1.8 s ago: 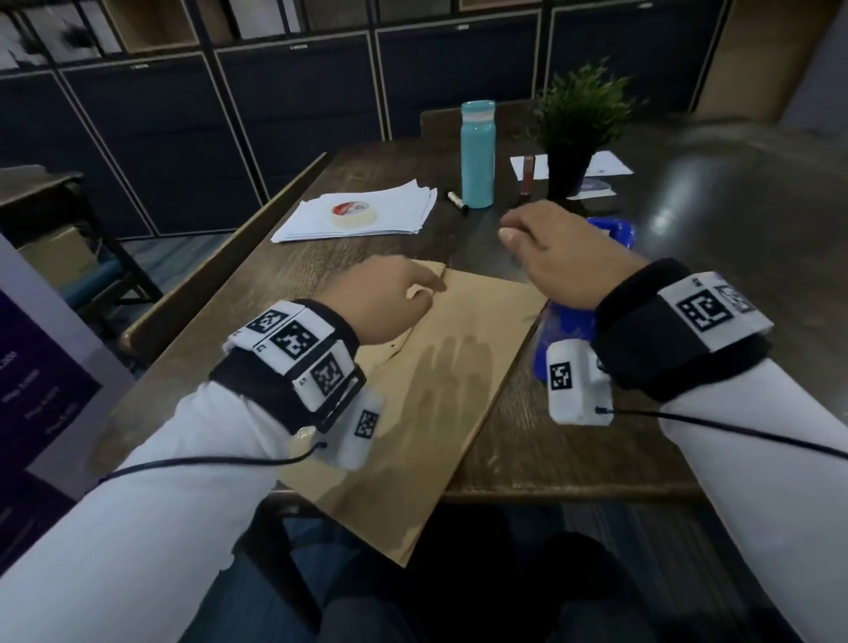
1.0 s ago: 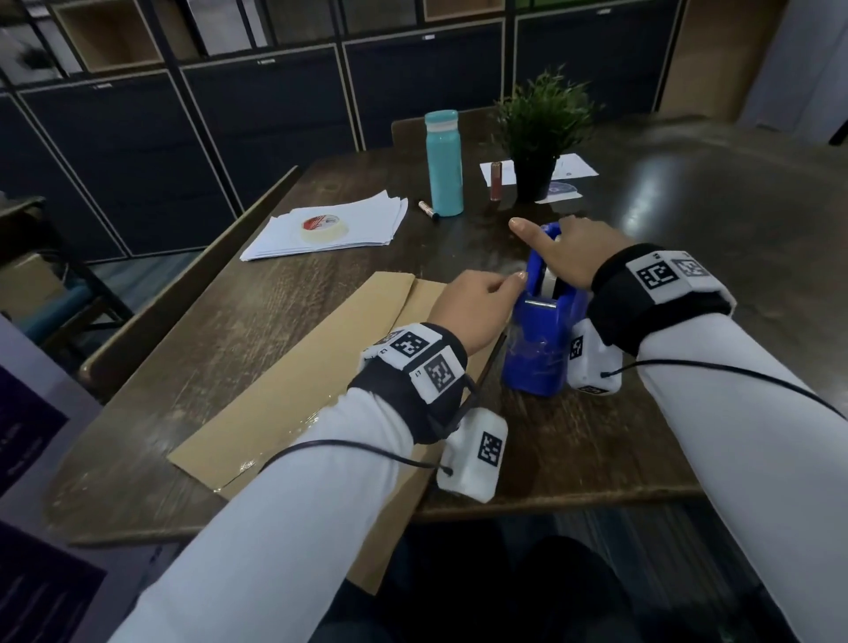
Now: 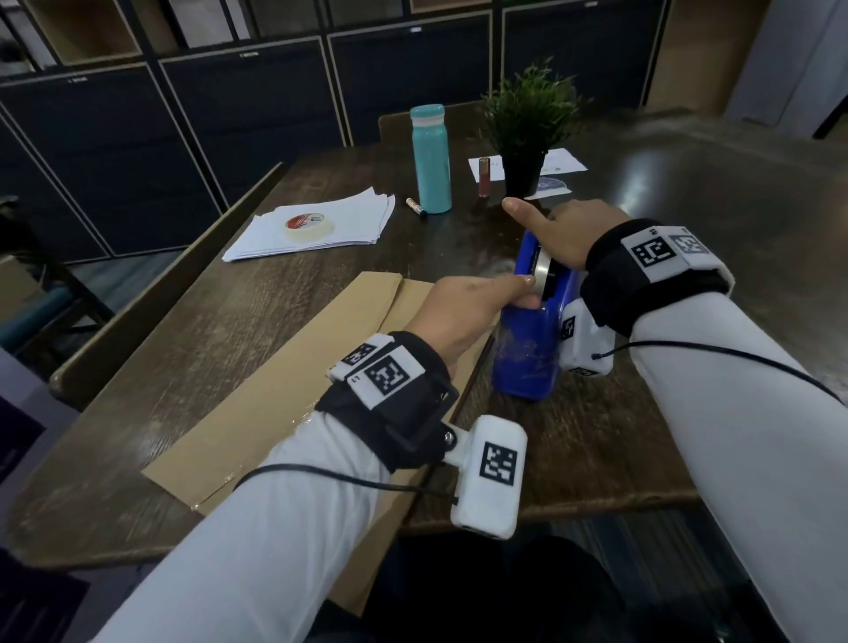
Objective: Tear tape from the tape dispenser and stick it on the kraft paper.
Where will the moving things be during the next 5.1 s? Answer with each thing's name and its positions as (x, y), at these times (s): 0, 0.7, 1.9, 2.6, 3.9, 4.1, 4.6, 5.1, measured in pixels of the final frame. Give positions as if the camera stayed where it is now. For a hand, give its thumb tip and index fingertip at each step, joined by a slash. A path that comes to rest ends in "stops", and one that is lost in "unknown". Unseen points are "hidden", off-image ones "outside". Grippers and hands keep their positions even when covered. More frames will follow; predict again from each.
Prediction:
strip of clear tape: hidden (536, 306) (440, 325) (335, 306) (346, 358) (345, 361) (342, 370) (343, 372)
left hand: (528, 278)/(538, 299) (534, 299)/(540, 323) (436, 292)/(456, 331) (304, 312)/(343, 331) (289, 380)/(335, 375) (279, 383)/(330, 378) (274, 388)/(328, 381) (271, 392)/(326, 381)
right hand: (505, 200)/(554, 264) (502, 201)/(560, 262) (502, 218)/(544, 219) (331, 302)/(336, 306) (345, 340)/(358, 344) (344, 349)/(360, 352) stops

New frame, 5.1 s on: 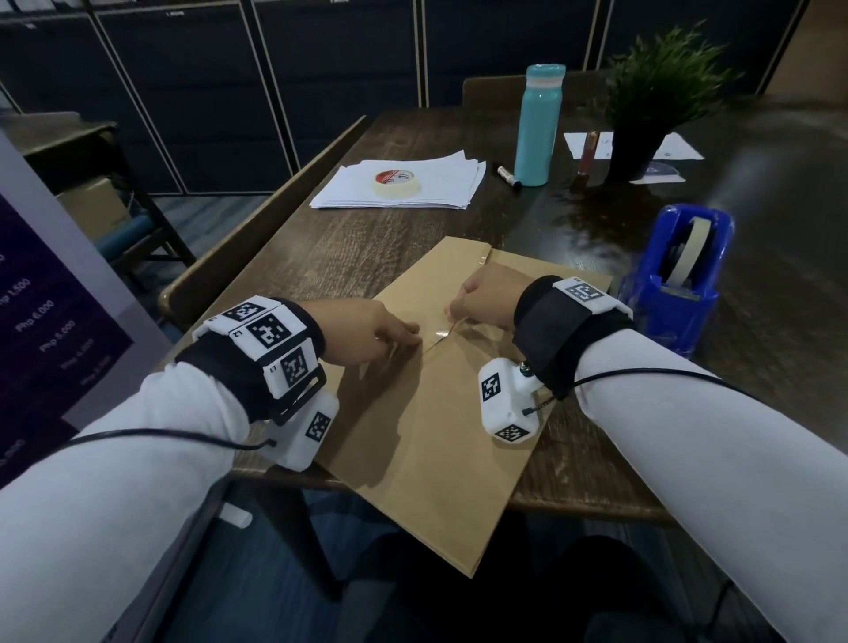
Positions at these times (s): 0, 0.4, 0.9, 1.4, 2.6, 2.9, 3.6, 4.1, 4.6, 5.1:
brown kraft paper envelope: (427, 379) (427, 379) (427, 379) (427, 379) (427, 379) (428, 390) (386, 403) (461, 378) stops
strip of clear tape: (436, 334) (437, 332) (440, 332) (441, 332) (441, 329) (411, 349) stops
left hand: (370, 342)/(420, 340) (379, 343)/(436, 324) (398, 360)/(431, 336) (393, 365)/(447, 338) (417, 370)/(442, 341) (421, 370)/(437, 346) (385, 349)/(402, 363) (451, 264)/(477, 287) (662, 255)/(634, 284) (673, 250)/(668, 288)
right hand: (448, 311)/(459, 317) (448, 310)/(460, 318) (449, 312)/(459, 319) (446, 319)/(458, 314) (442, 323)/(478, 313) (446, 327)/(482, 313) (436, 333)/(455, 334) (512, 280)/(518, 275) (647, 218)/(680, 211) (668, 180)/(676, 247)

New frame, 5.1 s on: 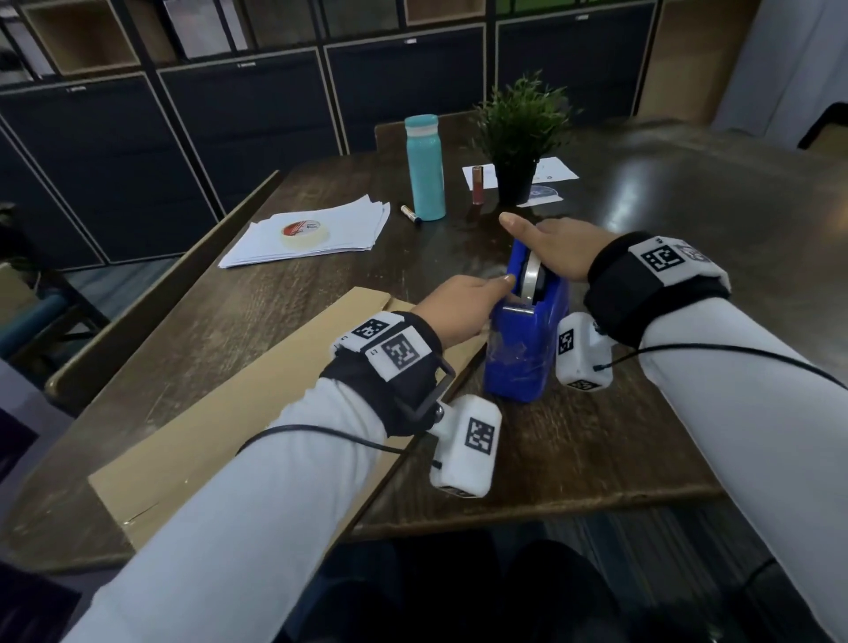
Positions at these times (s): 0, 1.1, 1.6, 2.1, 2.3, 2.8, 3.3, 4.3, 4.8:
strip of clear tape: hidden (523, 311) (515, 320) (509, 320) (506, 320) (420, 313) (330, 304) (303, 312) (326, 344)
left hand: (512, 272)/(521, 303) (525, 318)/(528, 328) (523, 321)/(520, 345) (517, 322)/(512, 343) (515, 320)/(508, 341) (425, 324)/(423, 336) (320, 332)/(336, 325) (306, 344)/(320, 315) (293, 389)/(315, 387)
right hand: (501, 213)/(531, 266) (494, 205)/(545, 256) (491, 209)/(543, 257) (492, 213)/(548, 263) (490, 217)/(544, 267) (490, 207)/(530, 226) (343, 284)/(344, 292) (305, 294)/(307, 302) (336, 302)/(349, 311)

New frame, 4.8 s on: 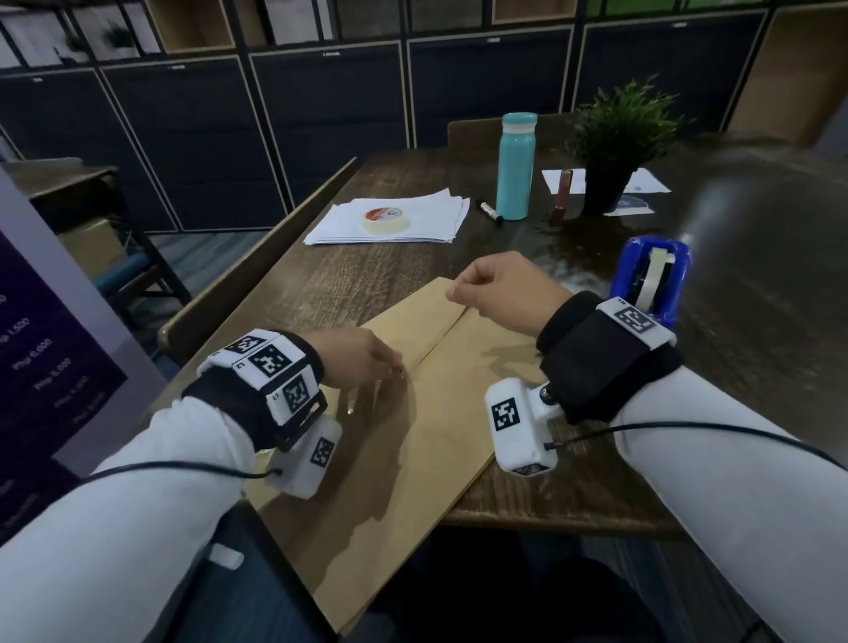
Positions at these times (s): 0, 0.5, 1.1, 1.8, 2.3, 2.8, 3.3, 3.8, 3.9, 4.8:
brown kraft paper envelope: (384, 419) (360, 434) stops
strip of clear tape: (427, 327) (403, 363) (402, 370) (402, 373) (405, 372) (406, 372) (407, 374) (408, 376) (408, 376) (398, 373)
left hand: (389, 367)/(404, 368) (359, 376)/(391, 383) (347, 379)/(389, 384) (342, 378)/(388, 382) (347, 387)/(397, 372) (351, 389)/(410, 377) (364, 392)/(412, 382) (365, 395)/(410, 384) (365, 396)/(411, 387) (379, 385)/(397, 400)
right hand: (448, 287)/(455, 298) (413, 338)/(429, 342) (411, 345)/(429, 344) (411, 349)/(431, 340) (411, 350)/(429, 346) (414, 350)/(431, 345) (411, 356)/(430, 349) (416, 357)/(432, 347) (415, 357)/(433, 349) (396, 378)/(441, 332)

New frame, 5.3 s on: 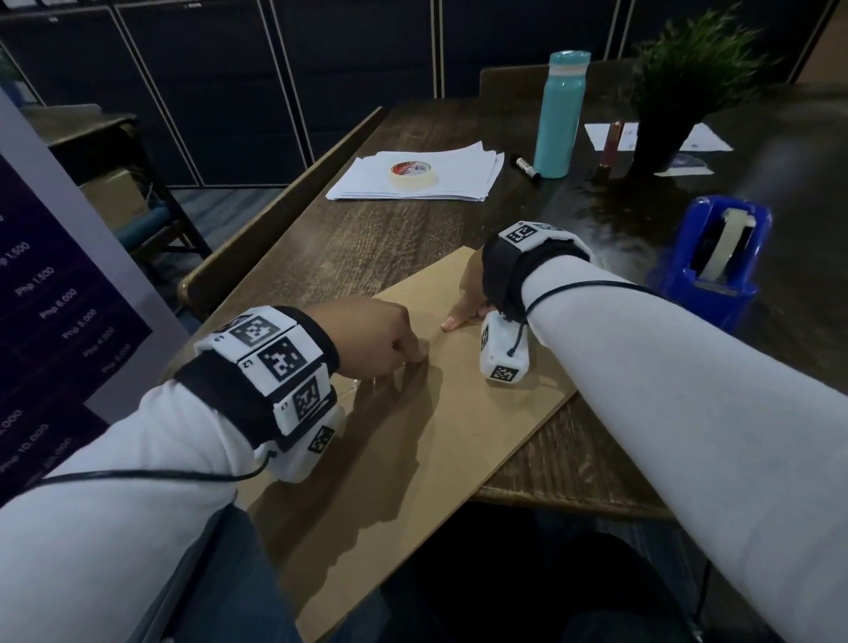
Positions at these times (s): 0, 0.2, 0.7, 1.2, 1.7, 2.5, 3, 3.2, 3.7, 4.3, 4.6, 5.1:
brown kraft paper envelope: (387, 408) (386, 409) (386, 407) (387, 408) (381, 408) (400, 391) stops
left hand: (422, 349)/(414, 366) (385, 347)/(428, 355) (407, 346)/(435, 362) (403, 350)/(433, 362) (405, 348)/(438, 357) (414, 286)/(449, 287) (674, 248)/(676, 251) (719, 238)/(710, 277) (733, 249)/(723, 277) (731, 262)/(737, 293) (721, 290)/(726, 321) (724, 286)/(730, 313)
right hand: (431, 333)/(477, 304) (438, 325)/(480, 315) (431, 334)/(479, 307) (431, 328)/(478, 317) (442, 328)/(482, 312) (541, 244)/(543, 239) (704, 190)/(734, 198) (707, 178)/(733, 228) (710, 160)/(731, 247) (722, 150)/(741, 242) (713, 154)/(753, 240) (711, 153)/(748, 241)

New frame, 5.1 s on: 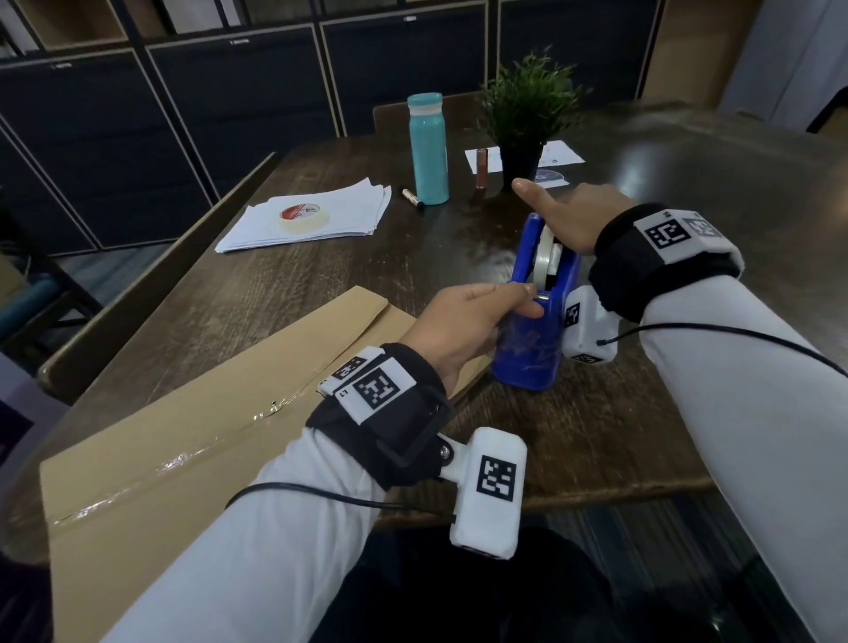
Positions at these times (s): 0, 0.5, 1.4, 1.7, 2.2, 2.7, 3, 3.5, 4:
brown kraft paper envelope: (236, 444) (236, 444) (236, 444) (236, 444) (236, 444) (236, 444) (236, 444) (229, 467) (221, 477)
strip of clear tape: (538, 297) (529, 308) (341, 291) (313, 301) (288, 295) (294, 285) (329, 319) (330, 348) (322, 366)
left hand: (535, 293)/(540, 316) (530, 314)/(535, 339) (343, 311)/(347, 324) (315, 341)/(318, 338) (297, 348)/(301, 340) (285, 315)/(300, 300) (302, 355)/(306, 355) (294, 385)/(318, 382) (255, 391)/(308, 386)
right hand: (514, 181)/(564, 249) (511, 187)/(564, 254) (441, 216)/(447, 220) (329, 288)/(327, 296) (285, 285)/(294, 292) (295, 262)/(300, 270) (349, 273)/(357, 286) (344, 308)/(345, 322) (334, 340)/(349, 344)

